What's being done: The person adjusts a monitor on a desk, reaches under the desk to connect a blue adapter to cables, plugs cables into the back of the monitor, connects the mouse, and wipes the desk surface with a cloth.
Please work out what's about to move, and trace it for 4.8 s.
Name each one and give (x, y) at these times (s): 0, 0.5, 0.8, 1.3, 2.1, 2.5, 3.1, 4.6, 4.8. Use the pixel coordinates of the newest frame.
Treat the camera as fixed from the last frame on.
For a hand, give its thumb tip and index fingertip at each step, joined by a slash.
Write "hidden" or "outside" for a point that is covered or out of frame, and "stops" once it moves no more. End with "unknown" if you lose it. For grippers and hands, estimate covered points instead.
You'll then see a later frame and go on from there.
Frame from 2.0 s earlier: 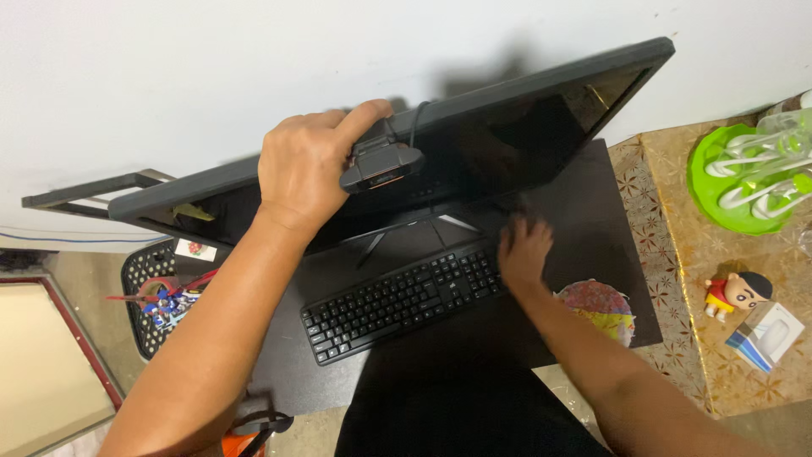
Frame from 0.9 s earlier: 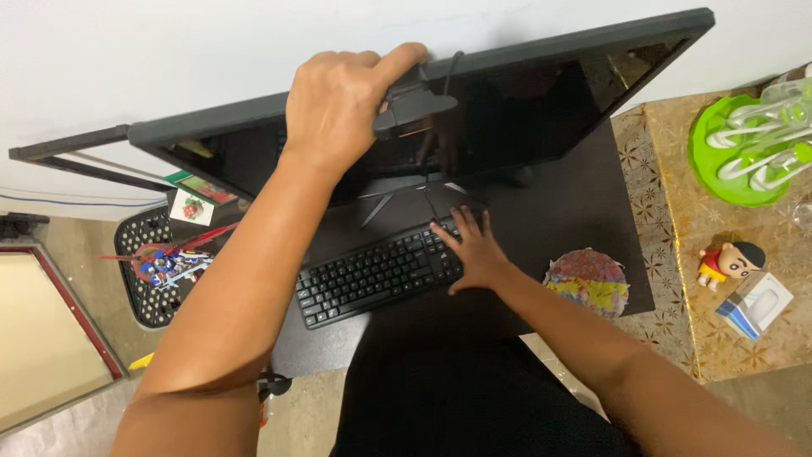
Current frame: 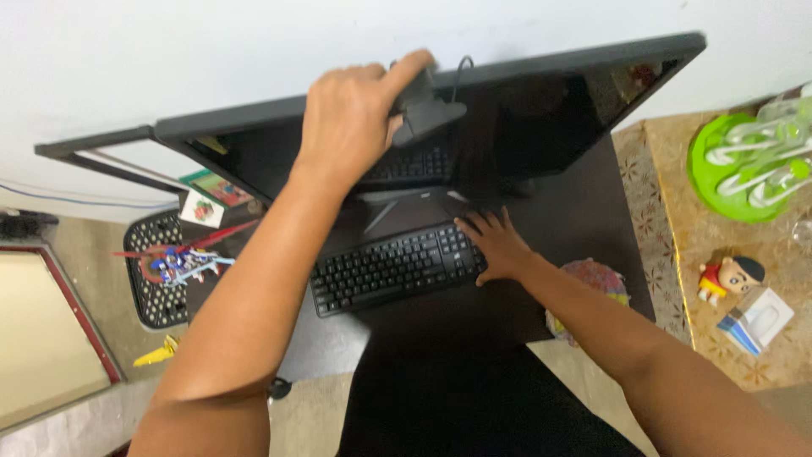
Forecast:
black computer monitor: (457, 133) (445, 130) (468, 114) (468, 114) (468, 114) (468, 114) (468, 114) hidden hidden
black keyboard: (400, 267) (397, 266) (398, 256) (411, 255) (403, 218) stops
black clip-on webcam: (426, 114) (418, 111) (409, 91) (409, 91) hidden hidden hidden hidden hidden
left hand: (403, 111)/(423, 55) (387, 128)/(424, 43) (361, 132)/(369, 25) (330, 200)/(295, 150) (453, 367)/(422, 340) (415, 431)/(389, 404) (378, 434)/(355, 407) (354, 332)/(340, 327) (353, 323)/(340, 324)
right hand: (480, 284)/(456, 220) (446, 273)/(435, 200) (441, 268)/(436, 199) (417, 296)/(401, 232) (437, 353)/(402, 320) (409, 399)/(377, 366) (380, 409)/(362, 377) (357, 313)/(352, 311) (355, 317)/(342, 315)

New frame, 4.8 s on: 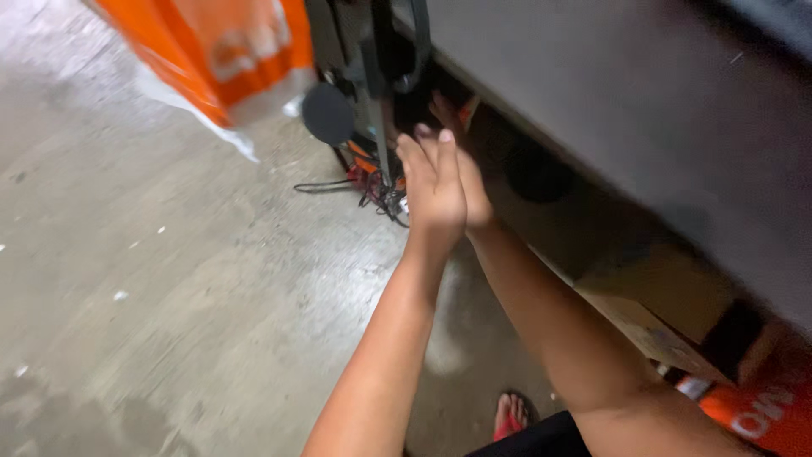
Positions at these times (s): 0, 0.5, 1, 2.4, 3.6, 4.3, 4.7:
left hand: (446, 137)/(403, 137) (462, 133)/(427, 132) (428, 123)/(371, 117) (444, 119)/(381, 122) (469, 115)/(386, 102) (501, 167)/(428, 140) outside
right hand: (439, 150)/(418, 134) (459, 105)/(439, 81) (418, 124)/(388, 126) (515, 42)/(541, 21) outside (519, 149)/(528, 146) (693, 454)/(732, 445)

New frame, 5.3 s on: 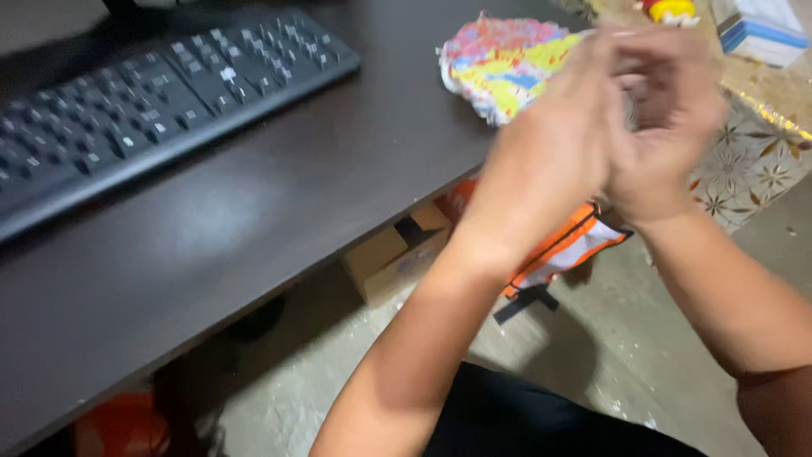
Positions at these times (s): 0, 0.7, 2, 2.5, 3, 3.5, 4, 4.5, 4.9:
left hand: (605, 103)/(597, 35) (559, 129)/(552, 103) outside outside (107, 444)/outside (152, 449)/outside outside outside outside
right hand: (604, 82)/(626, 52) (528, 107)/(523, 102) outside outside (99, 344)/(117, 318) (96, 401)/(111, 395) (66, 427)/(52, 435) (84, 412)/(91, 416) (103, 381)/(103, 373)

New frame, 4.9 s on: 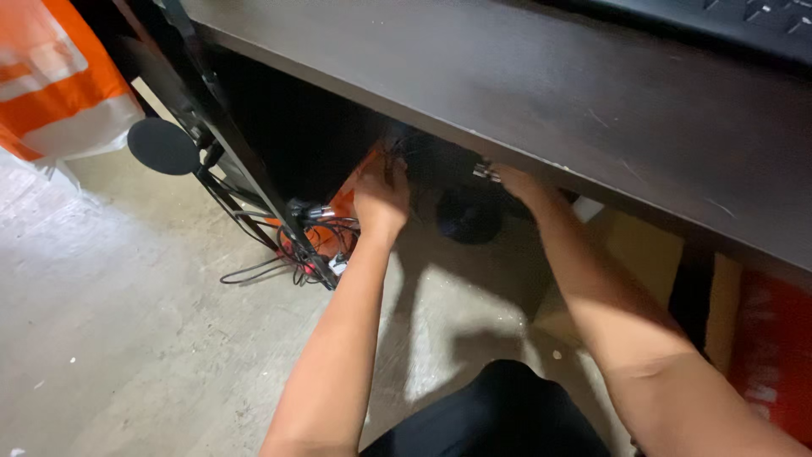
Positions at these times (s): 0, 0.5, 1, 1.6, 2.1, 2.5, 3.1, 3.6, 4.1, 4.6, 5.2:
black cable with blue VGA connector: (425, 184) (451, 204) (448, 191) (461, 152) (449, 194) (448, 189) (442, 188) (446, 185) (439, 202) (427, 193) (370, 231)
left hand: (399, 160)/(391, 149) (411, 172)/(404, 168) (413, 174)/(407, 173) (453, 183)/(460, 187) (439, 204)/(442, 200) (435, 213)/(437, 193) (437, 207)/(437, 203) (438, 184)/(441, 185) (421, 193)/(424, 206) (413, 189)/(420, 204) (424, 211)/(438, 217)
right hand: (491, 154)/(495, 148) (509, 132)/(517, 117) (488, 147)/(485, 131) (475, 122)/(473, 121) (443, 196)/(446, 190) (462, 178)/(457, 184) (459, 186)/(461, 195) (452, 188)/(450, 192) (448, 200)/(448, 197) (432, 198)/(428, 180) (399, 253)/(391, 270)

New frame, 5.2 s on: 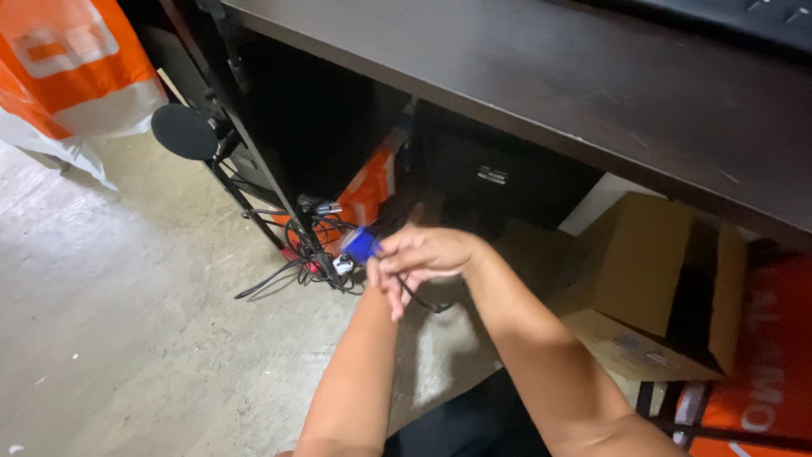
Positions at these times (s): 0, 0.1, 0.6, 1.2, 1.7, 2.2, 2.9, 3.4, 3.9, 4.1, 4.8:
black cable with blue VGA connector: (362, 246) (367, 246) (401, 244) (454, 176) (446, 188) (421, 169) (364, 241) (451, 274) (502, 214) (508, 209) (431, 295)
left hand: (409, 232)/(423, 236) (420, 228)/(429, 232) (438, 213)/(426, 192) (438, 211)/(435, 192) (470, 193)/(453, 173) (393, 173)/(386, 153) (347, 239)/(364, 240) (424, 243)/(427, 224) (477, 211)/(466, 168) (481, 224)/(472, 184) (475, 213)/(475, 220)
right hand: (390, 266)/(383, 283) (389, 263)/(379, 282) (425, 255)/(409, 275) (480, 158)/(472, 162) (476, 170)/(460, 180) (501, 163)/(463, 161) (540, 168)/(503, 168) (501, 194)/(493, 202) (506, 219)/(499, 230) (517, 210)/(507, 223) (436, 322)/(434, 327)

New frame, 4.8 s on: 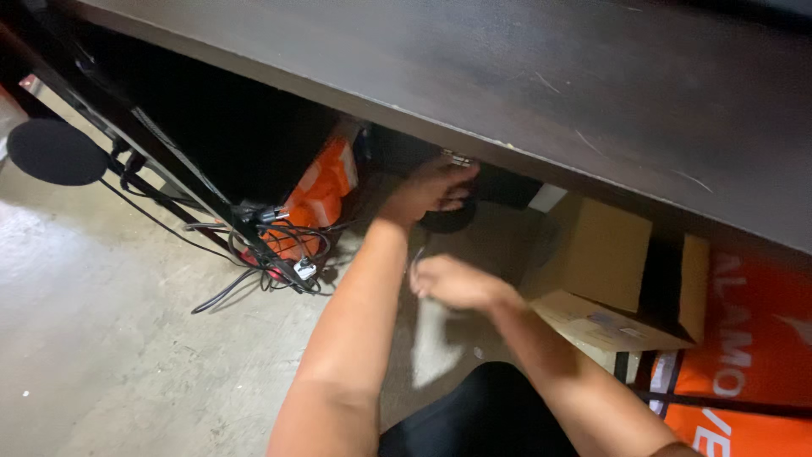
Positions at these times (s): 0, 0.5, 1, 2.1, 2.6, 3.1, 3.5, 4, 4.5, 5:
black cable with blue VGA connector: (417, 258) (398, 263) (413, 252) (417, 280) (346, 199) (434, 148) (448, 122) (462, 145) (432, 230) (447, 194)
left hand: (464, 167)/(465, 174) (419, 223)/(434, 202) (439, 201)/(433, 195) (398, 125)/(405, 128) (456, 148)/(462, 165) (393, 131)/(394, 144) (434, 132)/(427, 127) (477, 148)/(468, 132) (495, 133)/(493, 106) (451, 77)/(431, 73)
right hand: (423, 285)/(422, 290) (459, 147)/(456, 150) (470, 142)/(452, 148) (514, 138)/(514, 138) (549, 104)/(533, 92) (503, 161)/(501, 170) (488, 122)/(476, 139) (498, 154)/(485, 151) (562, 103)/(544, 110) (463, 116)/(452, 122)

